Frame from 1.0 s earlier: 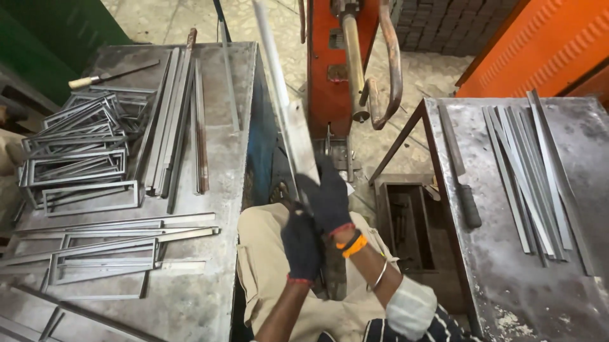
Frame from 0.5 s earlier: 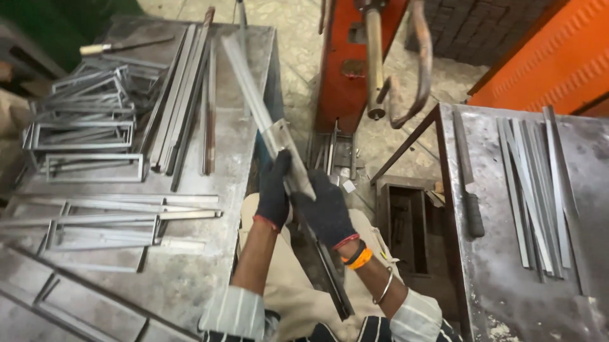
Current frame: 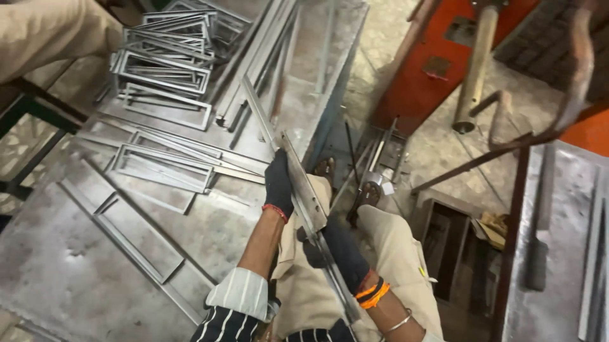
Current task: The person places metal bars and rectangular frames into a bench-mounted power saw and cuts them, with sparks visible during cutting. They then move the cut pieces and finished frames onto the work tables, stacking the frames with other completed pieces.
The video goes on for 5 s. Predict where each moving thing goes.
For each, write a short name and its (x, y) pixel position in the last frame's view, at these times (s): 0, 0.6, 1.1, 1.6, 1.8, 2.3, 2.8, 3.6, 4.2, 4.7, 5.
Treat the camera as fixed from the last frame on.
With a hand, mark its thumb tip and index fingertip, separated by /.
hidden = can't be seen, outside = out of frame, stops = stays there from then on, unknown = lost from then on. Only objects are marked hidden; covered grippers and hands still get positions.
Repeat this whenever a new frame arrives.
rectangular metal frame with long side rail: (164, 169) (161, 166) (252, 138) (354, 167) (398, 182) (577, 241) outside outside outside outside outside
long metal angle bar: (299, 201) (332, 200) (332, 195) (358, 199) (371, 197) (455, 229) (468, 217) (487, 177) (504, 138) (509, 130) (478, 184)
flat metal guide plate with thin rod: (305, 187) (334, 181) (334, 176) (364, 176) (379, 173) (473, 210) (491, 198) (505, 166) (501, 170) (498, 173) (496, 175)
left hand: (279, 150)/(294, 155) (201, 164)/(203, 168) (237, 88)/(235, 56) (315, 107)/(313, 80) (345, 109)/(348, 99) (419, 199)/(416, 154) (437, 182)/(432, 136) (451, 155)/(458, 139) (463, 118)/(467, 104) (469, 110)/(469, 109) (436, 172)/(443, 155)
right hand: (324, 216)/(303, 238) (362, 217)/(335, 239) (355, 216)/(332, 235) (373, 235)/(365, 229) (385, 231)/(370, 237) (451, 273)/(436, 253) (471, 255)/(438, 267) (484, 215)/(456, 227) (510, 164)/(481, 171) (509, 157)/(484, 173) (459, 240)/(463, 224)

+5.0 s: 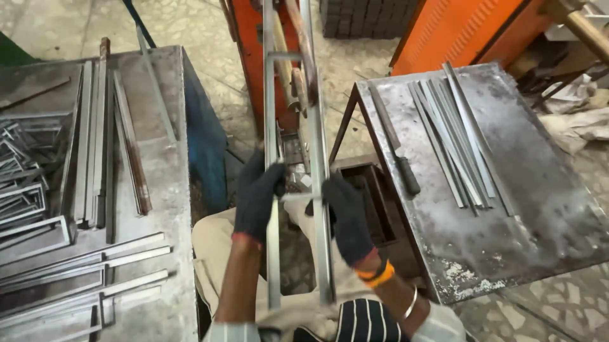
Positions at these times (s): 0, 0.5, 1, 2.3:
rectangular metal frame with long side rail: (294, 126) (294, 177) (234, 162) (42, 284)
long metal angle bar: (316, 152) (319, 203) (265, 181) (28, 268)
flat metal guide plate with thin rod: (324, 138) (326, 190) (267, 161) (201, 200)
left hand: (280, 162)/(280, 144) (281, 222)/(279, 201) (237, 198)/(234, 187) (154, 226)/(146, 221)
right hand: (330, 202)/(326, 188) (329, 251)/(325, 234) (269, 198)/(286, 206) (211, 219)/(205, 209)

